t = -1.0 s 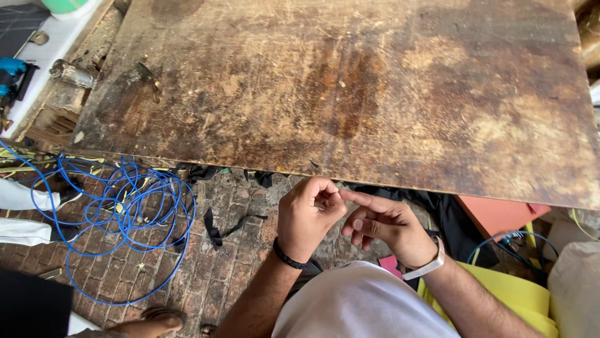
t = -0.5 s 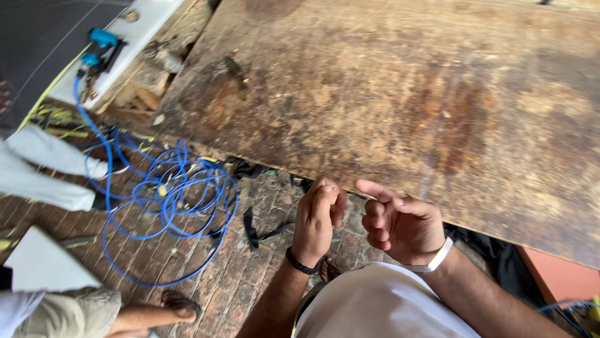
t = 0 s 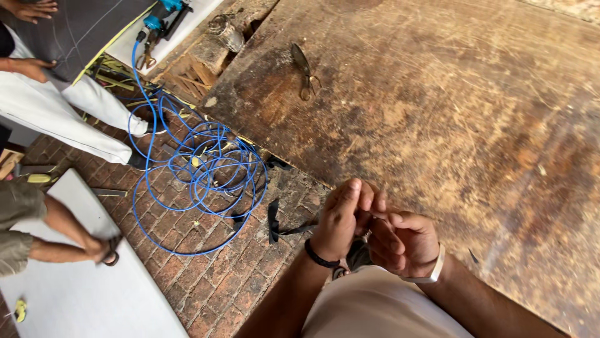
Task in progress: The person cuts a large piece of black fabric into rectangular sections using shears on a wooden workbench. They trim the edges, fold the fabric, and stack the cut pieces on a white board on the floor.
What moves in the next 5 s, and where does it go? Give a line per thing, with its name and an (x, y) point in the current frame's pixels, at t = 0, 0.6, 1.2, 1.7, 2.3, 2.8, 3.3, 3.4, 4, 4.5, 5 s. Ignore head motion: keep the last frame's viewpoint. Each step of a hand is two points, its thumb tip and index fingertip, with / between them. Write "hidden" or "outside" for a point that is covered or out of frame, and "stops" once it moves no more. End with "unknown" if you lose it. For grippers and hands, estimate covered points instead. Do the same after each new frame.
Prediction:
metal shears with brass handles: (306, 73) (306, 73) (306, 73) (306, 73) (306, 73) (306, 73) (306, 73) (306, 73) (306, 73) (301, 77) (299, 89)
left hand: (350, 181)/(363, 204) (317, 77)/(335, 88) (293, 26)/(298, 43) (297, 10)/(295, 36) (300, 17)/(296, 43) (299, 26)/(322, 30) (298, 26)/(299, 38) (298, 29)/(298, 43) (289, 13)/(316, 26) (311, 81)/(307, 90) (308, 92)/(298, 90)
right hand: (396, 213)/(392, 237) (346, 106)/(324, 109) (294, 54)/(290, 44) (304, 55)/(291, 57) (307, 57)/(295, 59) (310, 52)/(312, 49) (317, 57)/(300, 53) (316, 59)/(296, 59) (322, 57)/(311, 42) (328, 67)/(318, 53) (331, 90)/(324, 78)

